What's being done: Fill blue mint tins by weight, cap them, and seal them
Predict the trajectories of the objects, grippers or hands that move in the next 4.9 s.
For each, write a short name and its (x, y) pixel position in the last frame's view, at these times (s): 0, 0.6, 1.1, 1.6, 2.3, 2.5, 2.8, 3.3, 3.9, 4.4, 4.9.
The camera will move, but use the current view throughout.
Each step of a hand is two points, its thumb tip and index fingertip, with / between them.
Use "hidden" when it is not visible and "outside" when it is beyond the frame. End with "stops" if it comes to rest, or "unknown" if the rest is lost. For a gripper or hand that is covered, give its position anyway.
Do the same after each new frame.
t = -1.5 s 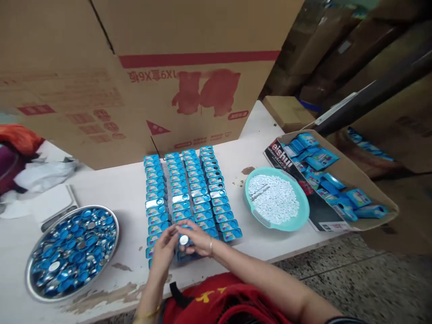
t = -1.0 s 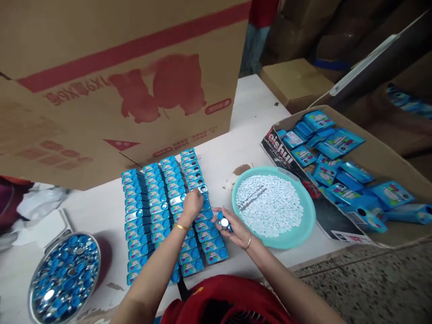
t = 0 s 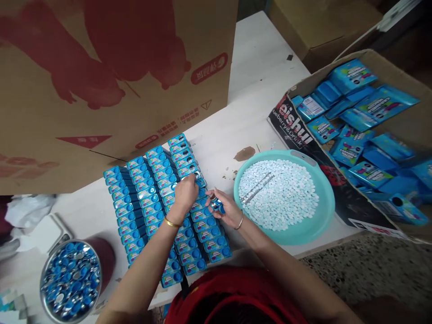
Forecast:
handful of blue caps: (217, 205) (217, 205) (211, 202) (211, 204) (207, 198) (210, 194) (213, 191) (206, 189) (206, 187) (204, 177) (202, 177)
left hand: (193, 183)/(197, 181) (201, 182)/(192, 184) (198, 183)/(198, 187) (197, 174)/(188, 178) (190, 167)/(190, 167) (192, 167)/(187, 170) (197, 169)/(193, 170) (188, 160)/(185, 164) (195, 166)/(192, 168) (185, 154)/(183, 157) (190, 155)/(185, 157)
right hand: (214, 188)/(207, 193) (216, 187)/(207, 194) (210, 184)/(202, 193) (199, 200)/(198, 197) (202, 188)/(200, 187) (205, 182)/(202, 183) (215, 172)/(202, 180) (205, 172)/(198, 178) (209, 167)/(201, 170) (209, 158)/(199, 170) (211, 157)/(200, 161)

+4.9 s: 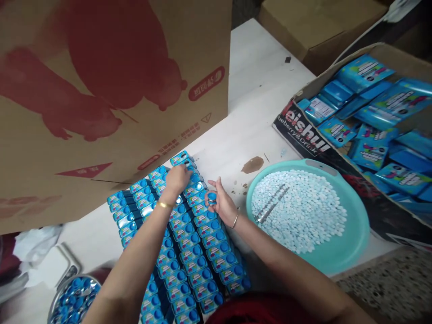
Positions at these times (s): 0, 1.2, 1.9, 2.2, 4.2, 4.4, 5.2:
metal bowl of blue caps: (74, 303) (74, 303) (74, 303) (74, 303) (74, 303) outside outside
left hand: (195, 174)/(190, 176) (213, 188)/(216, 187) (185, 163)/(178, 167) (184, 162)/(180, 166) outside outside outside
right hand: (218, 177)/(207, 180) (215, 171)/(204, 178) (193, 156)/(191, 153) (194, 147)/(195, 150) outside/(138, 288) outside/(138, 301) outside

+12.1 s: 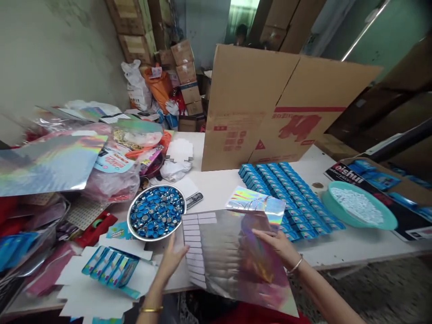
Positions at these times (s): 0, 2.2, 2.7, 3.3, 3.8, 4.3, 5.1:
holographic sticker sheet: (257, 206) (322, 197) (364, 207) (399, 216) (351, 195) (312, 193) (296, 169)
holographic sticker sheet: (233, 257) (184, 220) (228, 194) stops
left hand: (184, 244)/(179, 232) (204, 187)/(198, 189) (369, 176)/(351, 184) (400, 178)/(381, 193) (336, 164)/(331, 176) (306, 169)/(299, 181) (253, 172)/(249, 177)
right hand: (253, 231)/(250, 232) (322, 179)/(314, 190) (344, 183)/(333, 192) (351, 189)/(344, 193) (322, 176)/(310, 176) (292, 176)/(284, 177) (302, 156)/(300, 165)

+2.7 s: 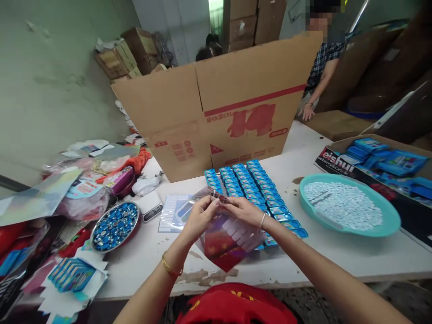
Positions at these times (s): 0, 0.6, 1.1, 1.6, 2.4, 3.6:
holographic sticker sheet: (226, 234) (262, 244) (231, 217) (208, 214) (210, 186) (197, 202)
left hand: (222, 201)/(220, 208) (229, 206)/(219, 222) (197, 189)/(195, 201) (195, 191)/(194, 203) (165, 196)/(166, 199) (191, 189)/(193, 197)
right hand: (221, 205)/(221, 214) (245, 208)/(241, 213) (230, 192)/(224, 192) (208, 193)/(207, 194) (213, 173)/(218, 180) (198, 191)/(203, 188)

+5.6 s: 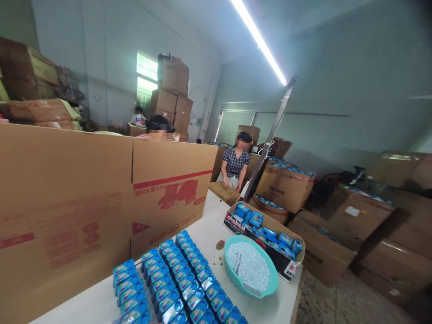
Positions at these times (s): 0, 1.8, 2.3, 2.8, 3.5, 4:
holographic sticker sheet: hidden hidden hidden hidden (209, 290) (204, 312)

